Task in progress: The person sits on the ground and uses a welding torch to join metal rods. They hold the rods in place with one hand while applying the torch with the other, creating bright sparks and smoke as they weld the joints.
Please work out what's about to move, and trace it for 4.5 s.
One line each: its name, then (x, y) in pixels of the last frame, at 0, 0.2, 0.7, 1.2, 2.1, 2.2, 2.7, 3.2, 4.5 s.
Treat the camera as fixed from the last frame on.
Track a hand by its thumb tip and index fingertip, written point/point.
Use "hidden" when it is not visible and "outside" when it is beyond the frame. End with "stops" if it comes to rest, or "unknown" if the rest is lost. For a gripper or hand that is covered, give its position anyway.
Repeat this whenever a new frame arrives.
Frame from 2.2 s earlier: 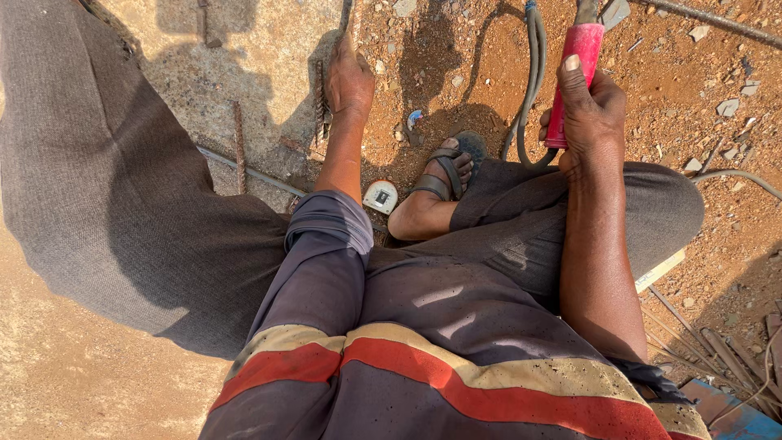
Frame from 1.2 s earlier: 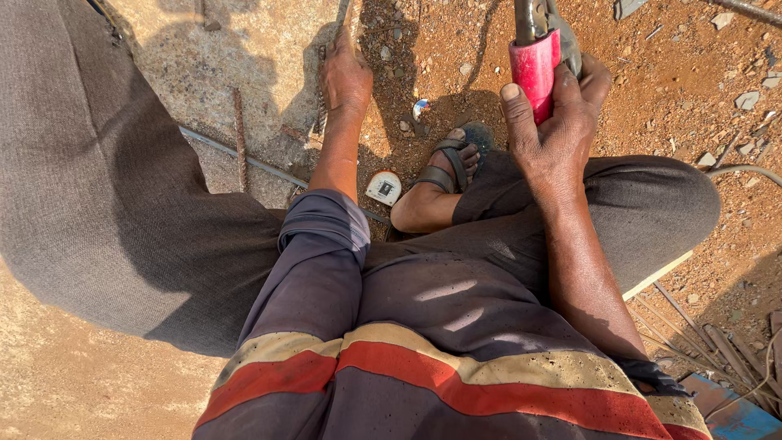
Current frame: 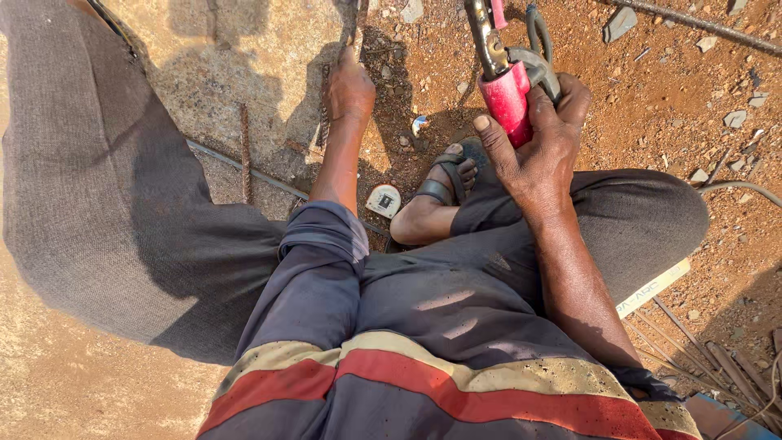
pink welding electrode holder: (507, 98) (509, 97) (563, 80) (512, 97) (512, 100) (512, 100) (507, 97) (504, 97) (504, 82)
right hand: (476, 121)/(523, 92) (477, 119)/(523, 90) (560, 78)/(550, 85) (480, 133)/(533, 87) (476, 130)/(527, 87) (475, 131)/(527, 89) (474, 125)/(524, 87) (472, 122)/(522, 85) (474, 110)/(525, 73)

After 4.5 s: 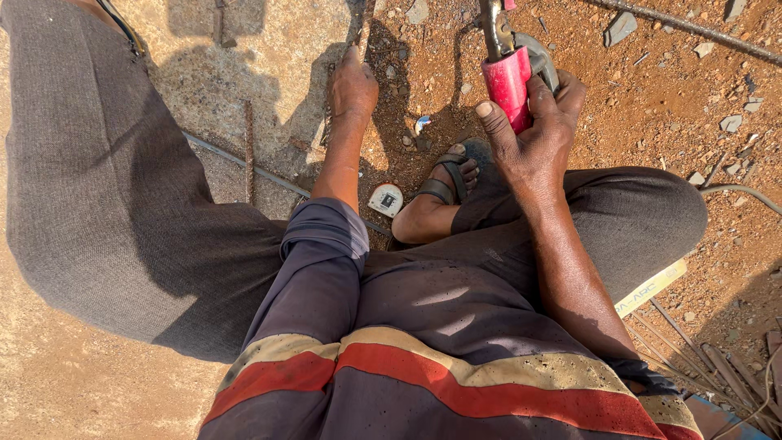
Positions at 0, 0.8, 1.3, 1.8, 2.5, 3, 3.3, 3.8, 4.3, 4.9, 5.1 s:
pink welding electrode holder: (507, 83) (507, 81) (509, 77) (509, 72) (511, 71) (509, 73) (506, 68) (497, 62) (496, 60) stops
right hand: (477, 111)/(527, 75) (477, 107)/(527, 75) (480, 105)/(526, 72) (479, 98)/(527, 68) (483, 98)/(530, 67) (482, 99)/(528, 69) (479, 94)/(527, 64) (471, 88)/(515, 59) (470, 84)/(516, 53) stops

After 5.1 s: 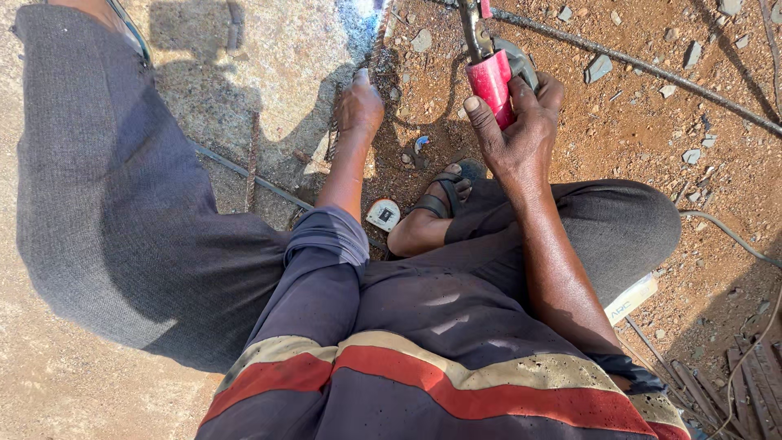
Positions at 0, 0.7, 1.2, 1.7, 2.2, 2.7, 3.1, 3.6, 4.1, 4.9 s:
pink welding electrode holder: (490, 83) (492, 85) (492, 84) (491, 83) (492, 83) (444, 84) (459, 41) (485, 62) (559, 83) (573, 100)
short rusty rebar piece: (374, 57) (376, 58) (375, 59) (373, 57) (374, 58) (347, 54) (325, 28) (328, 38) (372, 51) (363, 59)
left hand: (368, 82)/(360, 67) (374, 82)/(363, 63) (373, 82)/(362, 61) (373, 84)/(362, 66) (372, 86)/(361, 68) (351, 86)/(348, 78) (329, 58)/(315, 55) (335, 67)/(299, 52) (376, 85)/(358, 70) (363, 83)/(347, 74)
right hand: (467, 104)/(506, 80) (469, 106)/(511, 83) (470, 104)/(511, 82) (468, 105)/(511, 80) (470, 105)/(512, 79) (423, 107)/(464, 80) (435, 64)/(462, 44) (489, 59)/(474, 59) (577, 77)/(554, 84) (590, 96)/(560, 89)

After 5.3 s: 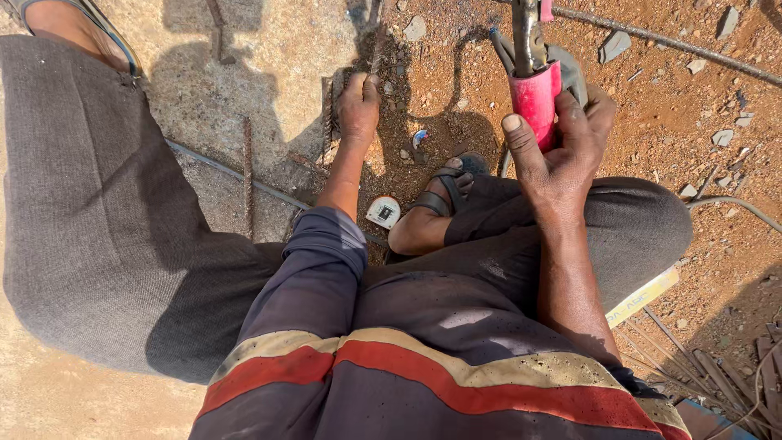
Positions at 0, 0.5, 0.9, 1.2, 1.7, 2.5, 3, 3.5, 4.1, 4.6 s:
pink welding electrode holder: (535, 98) (534, 79) (583, 82) (574, 86) (573, 87) (500, 84) (514, 83) (514, 82) (510, 84) (507, 83)
short rusty rebar piece: (376, 55) (378, 51) (364, 33) (334, 4) outside (385, 52) (388, 50) (389, 50) (389, 56) (388, 61)
left hand: (376, 69)/(374, 72) (375, 65)/(371, 60) (364, 59)/(352, 40) (342, 39)/(330, 14) (327, 13)/(321, 0) (389, 72)/(378, 64) (381, 76)/(392, 80) (380, 91)/(387, 74) (385, 81)/(386, 82) (380, 69)/(379, 62)
right hand: (508, 119)/(549, 94) (511, 100)/(545, 76) (564, 94)/(585, 74) (552, 103)/(580, 77) (555, 101)/(577, 79) (479, 103)/(520, 72) (495, 94)/(529, 68) (495, 95)/(528, 67) (492, 100)/(525, 69) (487, 99)/(524, 68)

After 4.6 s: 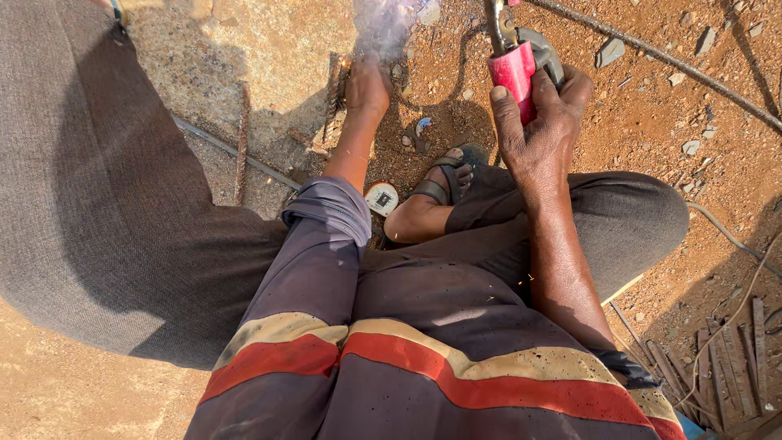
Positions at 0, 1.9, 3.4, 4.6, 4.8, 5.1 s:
left hand: (375, 54)/(373, 47) outside unknown

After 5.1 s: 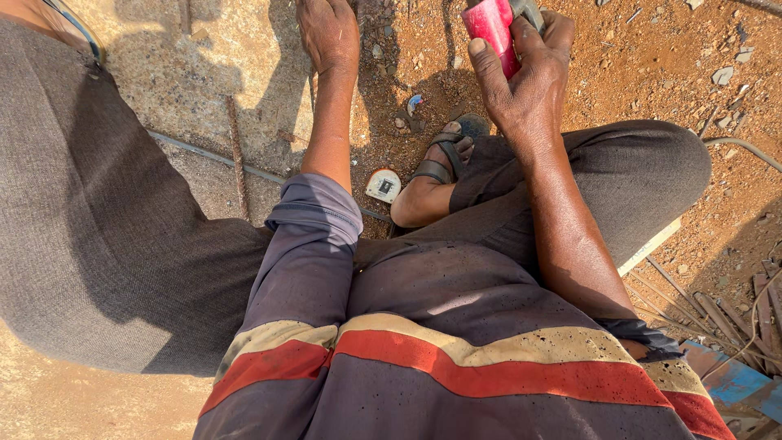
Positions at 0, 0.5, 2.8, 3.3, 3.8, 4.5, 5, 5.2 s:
pink welding electrode holder: (490, 32) (488, 31) (475, 18) (475, 19) (569, 12) (617, 13) (614, 2) (627, 24)
short rusty rebar piece: hidden hidden (356, 71) (361, 6) (363, 32) hidden hidden hidden
short rusty rebar piece: (313, 95) (313, 95) (313, 95) (313, 95) (313, 95) (313, 95) (313, 64) (315, 17)
right hand: (478, 50)/(509, 19) (478, 51)/(509, 20) (463, 39)/(499, 1) (463, 40)/(500, 8) (566, 10)/(566, 4) (649, 12)/(611, 15) (649, 16)/(610, 16) (655, 27)/(620, 32)

